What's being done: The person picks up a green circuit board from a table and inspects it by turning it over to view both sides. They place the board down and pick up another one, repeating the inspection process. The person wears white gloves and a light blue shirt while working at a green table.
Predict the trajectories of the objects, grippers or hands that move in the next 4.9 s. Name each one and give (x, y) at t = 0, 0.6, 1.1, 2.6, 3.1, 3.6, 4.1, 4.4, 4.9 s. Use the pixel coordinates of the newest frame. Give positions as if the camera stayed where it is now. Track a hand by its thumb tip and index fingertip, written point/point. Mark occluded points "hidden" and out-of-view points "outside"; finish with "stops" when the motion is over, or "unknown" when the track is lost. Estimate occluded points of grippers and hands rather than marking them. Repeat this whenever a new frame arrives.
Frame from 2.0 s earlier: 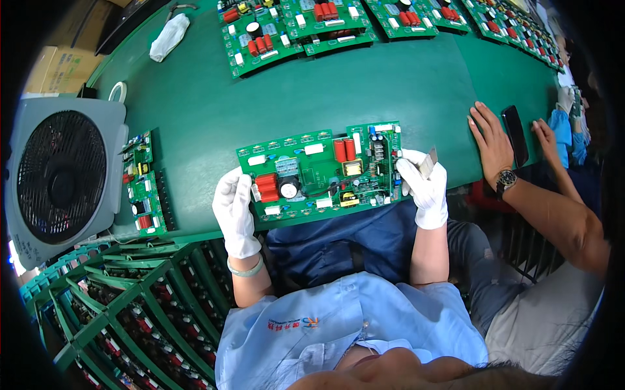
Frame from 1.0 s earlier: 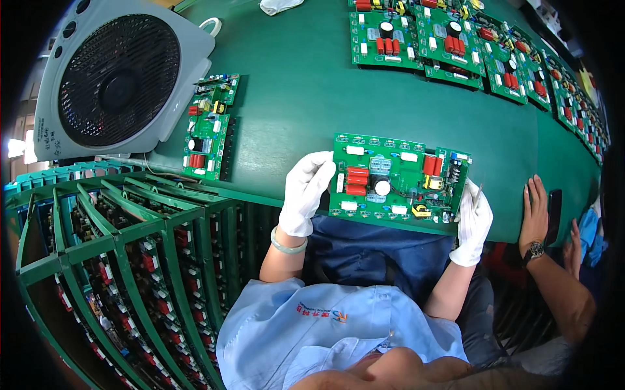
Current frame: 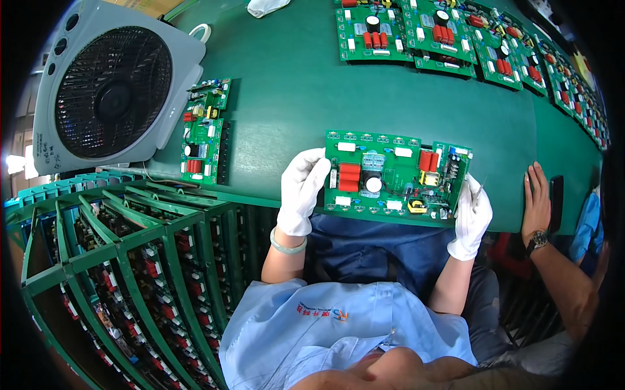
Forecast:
small metal blade with taped handle: (478, 193) (471, 195) (477, 200) (470, 191) (485, 180) (483, 181) (486, 179) stops
left hand: (323, 164)/(327, 151) (314, 160)/(319, 149) (313, 160)/(315, 147) (325, 150)/(323, 139) (344, 161)/(342, 136) (357, 173)/(352, 143) (358, 167)/(352, 142) (342, 161)/(339, 136) (314, 146)/(318, 132)
right hand: (464, 186)/(465, 176) (459, 185)/(462, 175) (458, 190)/(458, 180) (456, 184)/(459, 173) (470, 176)/(467, 163) stops

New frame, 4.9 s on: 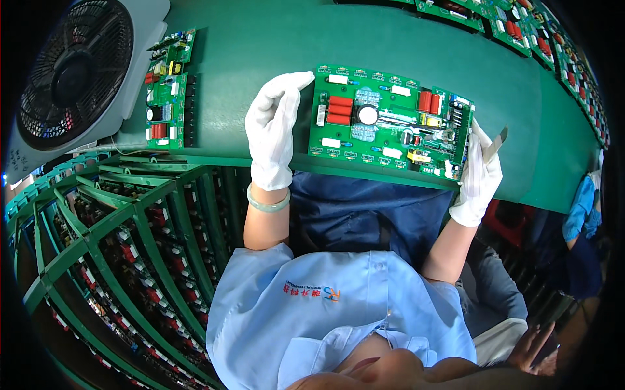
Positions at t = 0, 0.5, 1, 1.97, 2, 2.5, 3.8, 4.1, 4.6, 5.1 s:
small metal blade with taped handle: (495, 145) (497, 144) (500, 146) (499, 145) (499, 145) (499, 142) (508, 156) (509, 158) (505, 151) (506, 151)
left hand: (295, 92)/(299, 76) (300, 88)/(308, 77) (302, 88)/(309, 79) (297, 82)/(294, 69) (297, 80)/(292, 68) (345, 80)/(340, 86) (344, 98)/(335, 85) (341, 100)/(336, 86) (295, 88)/(330, 87) (301, 90)/(324, 91)

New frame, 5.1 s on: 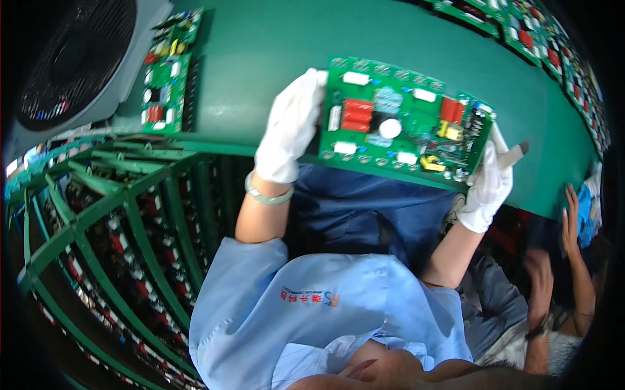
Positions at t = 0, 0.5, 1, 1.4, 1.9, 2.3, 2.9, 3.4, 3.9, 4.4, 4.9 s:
green circuit board with red capacitors: (407, 121) (396, 134) (400, 135) (403, 137) (402, 137) (406, 137) (407, 137) (404, 138) (402, 141) (399, 139) (440, 117)
small metal blade with taped handle: (513, 156) (503, 151) (496, 166) (494, 168) (494, 167) (495, 173) (494, 174) (494, 176) (494, 177) (488, 175) (449, 177)
left hand: (313, 78)/(335, 81) (303, 111)/(303, 83) (315, 133)/(326, 96) (325, 132)/(322, 93) (330, 131)/(325, 94) (321, 126)/(324, 94) (324, 127)/(325, 93) (322, 126)/(324, 95) (320, 125)/(326, 99) (317, 128)/(324, 105) (358, 115)/(386, 96)
right hand: (492, 144)/(491, 127) (483, 144)/(484, 126) (474, 160)/(479, 140) (472, 160)/(478, 140) (473, 161)/(478, 139) (470, 172)/(477, 143) (468, 173)/(475, 146) (470, 172)/(473, 148) (469, 172)/(478, 144) (465, 173)/(470, 149) (522, 158)/(527, 143)

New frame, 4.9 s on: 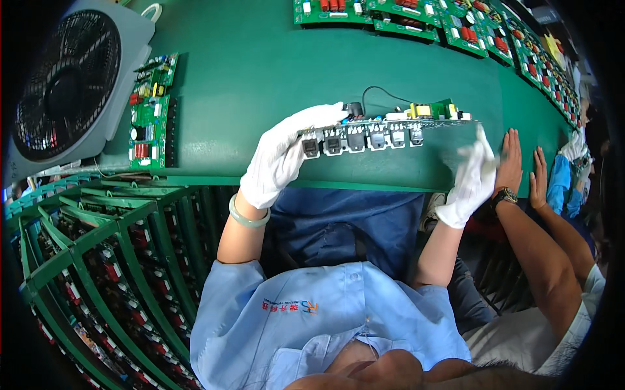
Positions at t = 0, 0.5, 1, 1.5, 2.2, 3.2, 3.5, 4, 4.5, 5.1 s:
green circuit board with red capacitors: (386, 125) (379, 131) (377, 130) (376, 127) (356, 114) (358, 112) (356, 112) (359, 111) (360, 112) (365, 110)
small metal blade with taped handle: (411, 180) (365, 191) (340, 200) (310, 205) hidden hidden hidden hidden hidden hidden
left hand: (314, 135)/(335, 116) (314, 141)/(340, 124) (310, 137)/(341, 122) (308, 136)/(340, 119) (302, 124)/(303, 99) (303, 124)/(304, 98) (304, 123)/(304, 97) (303, 125)/(305, 98) (304, 124)/(306, 99) (307, 128)/(307, 103)
right hand: (478, 146)/(482, 131) (383, 190)/(373, 160) (359, 194)/(346, 165) (332, 200)/(319, 169) (407, 172)/(411, 148) (362, 154)/(337, 131) (362, 154)/(338, 134) (362, 154)/(338, 132) (361, 154)/(340, 133) (353, 153)/(333, 129)

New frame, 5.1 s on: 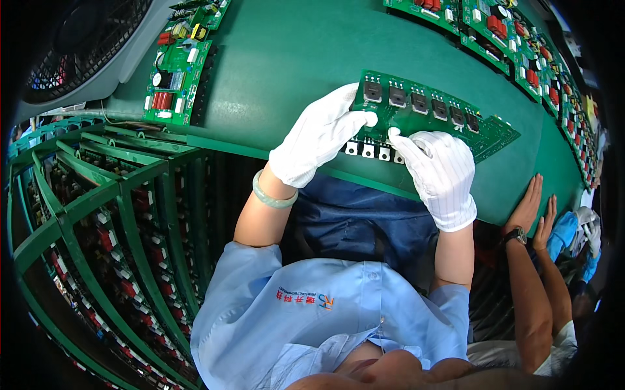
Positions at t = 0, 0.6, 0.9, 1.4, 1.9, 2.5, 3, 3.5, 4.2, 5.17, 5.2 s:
right hand: (408, 159)/(400, 131) (412, 163)/(398, 137) (455, 159)/(459, 159) (427, 161)/(446, 144) (418, 158)/(413, 136) (420, 160)/(415, 138) (422, 157)/(421, 136) (417, 160)/(416, 140) (419, 158)/(420, 138) (433, 160)/(438, 154) (436, 161)/(442, 159)

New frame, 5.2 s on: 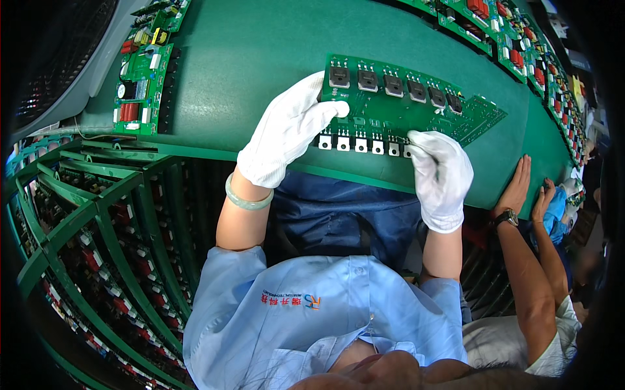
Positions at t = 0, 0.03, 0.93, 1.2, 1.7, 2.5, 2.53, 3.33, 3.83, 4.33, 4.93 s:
right hand: (414, 148)/(419, 142) (417, 150)/(423, 146) (423, 154)/(419, 134) (421, 154)/(417, 139) (424, 155)/(420, 139) (423, 169)/(442, 167) (422, 170)/(442, 168) (429, 156)/(430, 141) (430, 156)/(428, 141) (422, 164)/(415, 138) (408, 153)/(398, 130)

